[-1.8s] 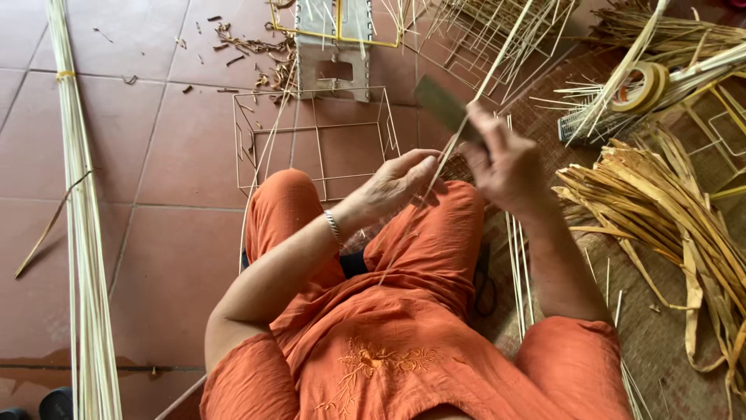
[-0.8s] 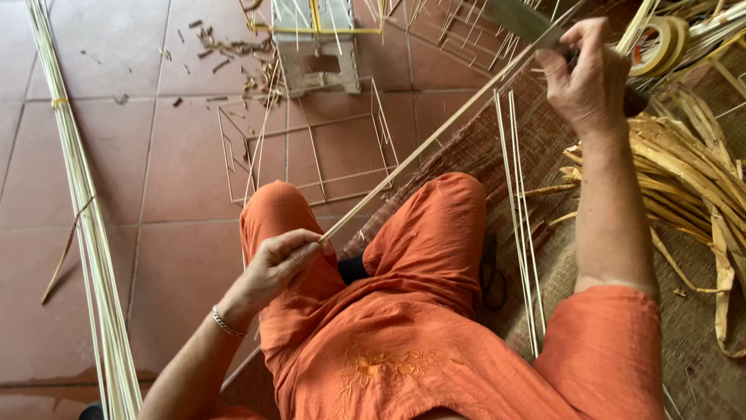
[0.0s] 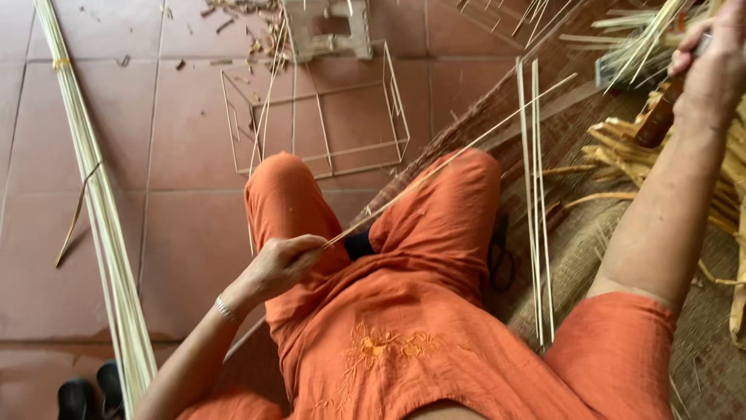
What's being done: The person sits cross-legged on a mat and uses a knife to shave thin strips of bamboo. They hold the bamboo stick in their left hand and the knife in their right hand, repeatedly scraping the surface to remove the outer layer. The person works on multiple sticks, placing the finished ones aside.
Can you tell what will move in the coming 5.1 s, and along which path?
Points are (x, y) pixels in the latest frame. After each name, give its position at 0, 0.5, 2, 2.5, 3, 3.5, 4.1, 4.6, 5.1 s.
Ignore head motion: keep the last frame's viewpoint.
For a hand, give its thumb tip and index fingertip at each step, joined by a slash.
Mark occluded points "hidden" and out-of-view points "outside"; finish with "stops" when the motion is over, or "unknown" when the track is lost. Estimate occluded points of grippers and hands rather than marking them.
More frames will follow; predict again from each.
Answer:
broad-bladed knife with wooden handle: (690, 61) (583, 139) (386, 196) (436, 160) (409, 178) (444, 159) (460, 147) (482, 140) (449, 168)
long thin bamboo strip: (449, 157) (384, 147) (430, 139) (401, 170) (347, 209) (335, 220) (303, 222) (209, 270) (105, 131)
left hand: (318, 253)/(325, 244) (303, 220)/(311, 210) (349, 217)/(346, 214) (309, 246)/(310, 245) (330, 226)/(330, 218) (318, 234)/(318, 231) (292, 235)/(295, 233) (268, 224)/(270, 223) (87, 146)/(56, 143)
right hand: (736, 23)/(694, 57) (600, 134)/(566, 135) (392, 199)/(386, 181) (440, 160)/(436, 145) (412, 178)/(412, 166) (445, 157)/(447, 146) (461, 146)/(455, 133) (486, 129)/(474, 121) (452, 164)/(430, 147)

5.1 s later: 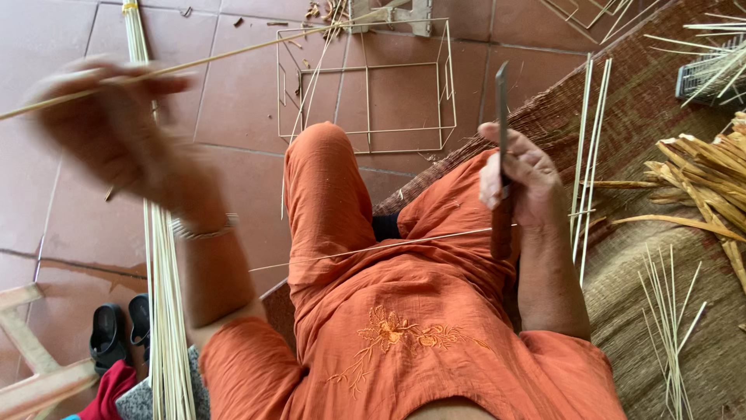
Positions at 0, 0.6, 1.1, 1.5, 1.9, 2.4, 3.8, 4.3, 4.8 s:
broad-bladed knife with wooden handle: (502, 157) (470, 145) (442, 158) (452, 155) (449, 154) (482, 148) (430, 175) (490, 146) (559, 124)
long thin bamboo strip: (163, 72) (440, 114) (447, 134) (463, 131) (463, 136) (417, 168) (448, 146) (423, 160) (367, 177)
left hand: (145, 86)/(117, 79) (391, 153)/(400, 146) (393, 166)/(393, 157) (384, 182)/(387, 172) (376, 188)/(382, 176) (368, 196)/(365, 192) (389, 179)/(388, 175) (360, 189)/(357, 188) (321, 195)/(317, 195)
right hand: (507, 154)/(484, 132) (473, 144)/(465, 110) (447, 160)/(440, 137) (456, 153)/(453, 143) (451, 158)/(451, 149) (486, 145)/(484, 133) (430, 171)/(420, 155) (493, 143)/(487, 136) (566, 116)/(554, 115)

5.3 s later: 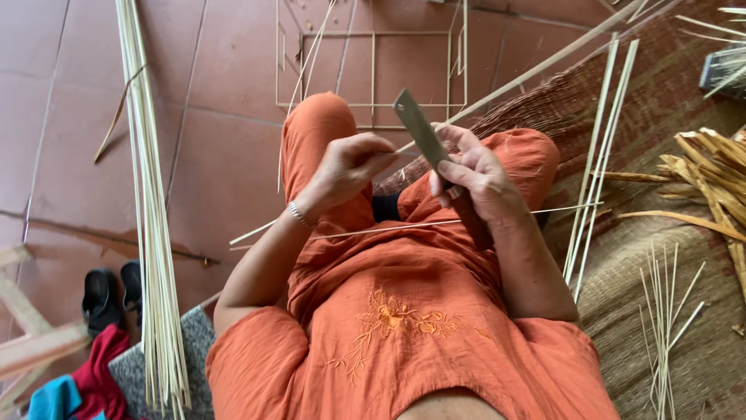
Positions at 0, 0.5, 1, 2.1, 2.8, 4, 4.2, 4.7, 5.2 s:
broad-bladed knife with wooden handle: (439, 163) (492, 131) (531, 110) (494, 84) (564, 146) (402, 154) (425, 139) (480, 107) (503, 103)
long thin bamboo strip: (437, 129) (396, 157) (232, 80) (275, 21) (288, 48) stops
long thin bamboo strip: (414, 226) (414, 226) (414, 226) (414, 226) (427, 217) (453, 138) (459, 133) (393, 152) (354, 162)
left hand: (393, 161)/(396, 156) (349, 182)/(350, 181) (232, 111)/(234, 111) (279, 13)/outside (421, 200)/(417, 198) (386, 148)/(385, 145) (373, 155)/(369, 153) (321, 161)/(318, 160) (301, 165)/(295, 165)
right hand: (442, 158)/(432, 130) (494, 124)/(487, 121) (539, 106)/(532, 89) (501, 85)/(492, 70) (577, 131)/(572, 118) (408, 156)/(403, 143) (431, 140)/(427, 127) (481, 111)/(481, 99) (505, 104)/(505, 95)

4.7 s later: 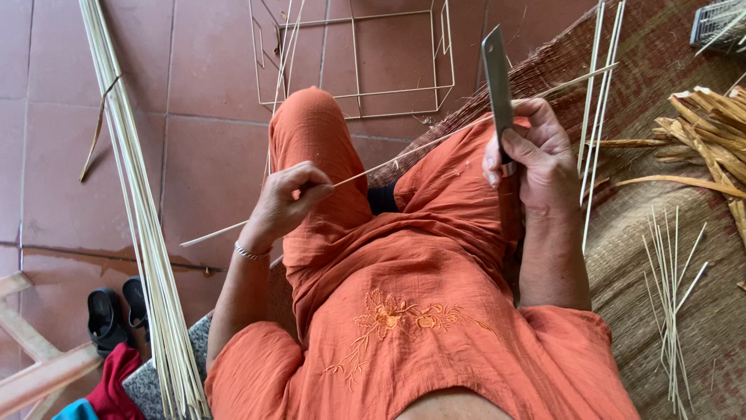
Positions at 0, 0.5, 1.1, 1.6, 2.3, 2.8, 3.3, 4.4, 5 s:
broad-bladed knife with wooden handle: (504, 123) (529, 116) (457, 146) (471, 143) (541, 108) (444, 156) (432, 165) (487, 132) (439, 161)
long thin bamboo strip: (399, 156) (359, 170) (379, 191) (367, 203) (355, 214) (348, 214) (350, 208) (348, 205) (340, 209)
left hand: (330, 189)/(326, 188) (309, 194)/(302, 194) (391, 184)/(392, 177) (377, 198)/(381, 201) (362, 205)/(368, 213) (372, 196)/(378, 197) (399, 173)/(401, 162) (391, 174)/(392, 166) (387, 176)/(391, 156)
right hand: (506, 127)/(505, 113) (532, 117)/(531, 107) (458, 150)/(457, 143) (475, 147)/(472, 140) (539, 112)/(532, 115) (453, 160)/(447, 140) (436, 174)/(455, 132) (481, 149)/(494, 113) (432, 182)/(448, 124)

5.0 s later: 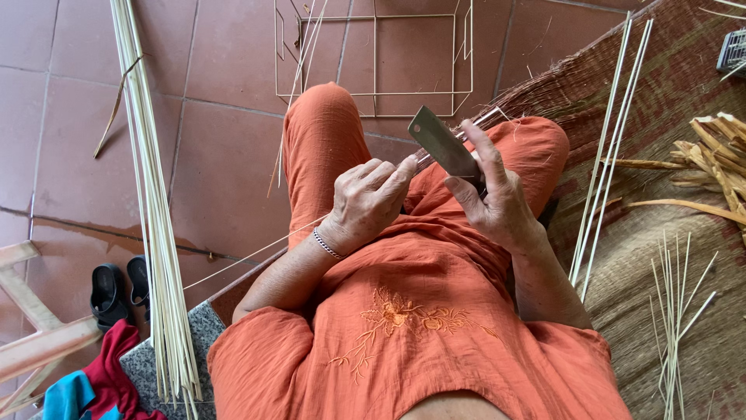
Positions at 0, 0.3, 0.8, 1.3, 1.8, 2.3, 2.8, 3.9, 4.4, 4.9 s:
broad-bladed knife with wooden handle: (459, 163) (464, 152) (466, 169) (470, 157) (626, 105) (497, 149) (478, 160) (491, 140) (454, 167) (479, 153)
left hand: (405, 174)/(412, 154) (404, 174)/(413, 158) (412, 170)/(414, 162) (418, 173)/(422, 165) (413, 179)/(418, 172) (408, 179)/(410, 170) (409, 178)/(414, 170) (405, 186)/(410, 177) (405, 177)/(411, 172) (406, 187)/(414, 184)
right hand: (450, 184)/(472, 127) (463, 166)/(469, 130) (464, 188)/(496, 128) (458, 170)/(473, 133) (595, 116)/(629, 86) (495, 164)/(506, 115) (486, 168)/(483, 129) (503, 143)/(504, 119) (460, 177)/(454, 139) (483, 158)/(482, 132)

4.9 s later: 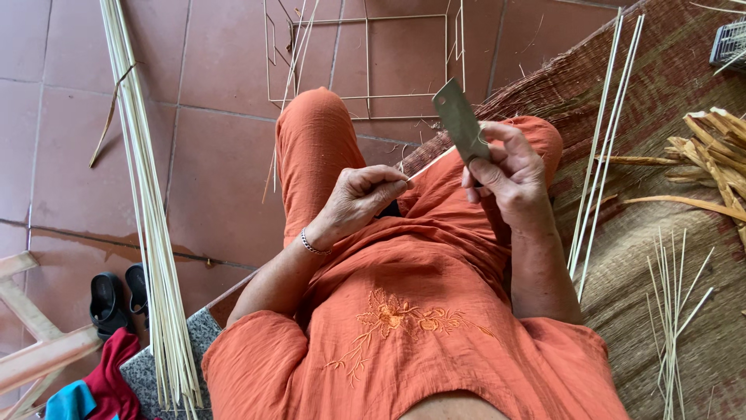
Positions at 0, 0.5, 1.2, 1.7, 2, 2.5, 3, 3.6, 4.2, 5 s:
broad-bladed knife with wooden handle: (474, 152) (460, 161) (508, 148) (446, 183) (474, 165) (449, 164) (497, 141) (468, 154) (533, 123) (442, 164)
long thin bamboo strip: (350, 218) (351, 215) (347, 141) (283, 98) (411, 64) (488, 121) (507, 124) (463, 146) (395, 167) (423, 139)
left hand: (402, 187)/(410, 184) (402, 184)/(407, 181) (423, 197)/(424, 185) (308, 104)/(327, 94) (363, 131)/(373, 119) (404, 178)/(411, 168) (359, 187)/(367, 181) (388, 193)/(392, 188) (330, 197)/(334, 191) (377, 179)/(385, 171)
right hand: (478, 156)/(476, 130) (464, 170)/(460, 143) (513, 148)/(508, 109) (457, 175)/(442, 142) (479, 167)/(467, 130) (452, 172)/(447, 152) (498, 146)/(500, 128) (471, 156)/(474, 147) (533, 124)/(539, 112) (448, 166)/(439, 138)

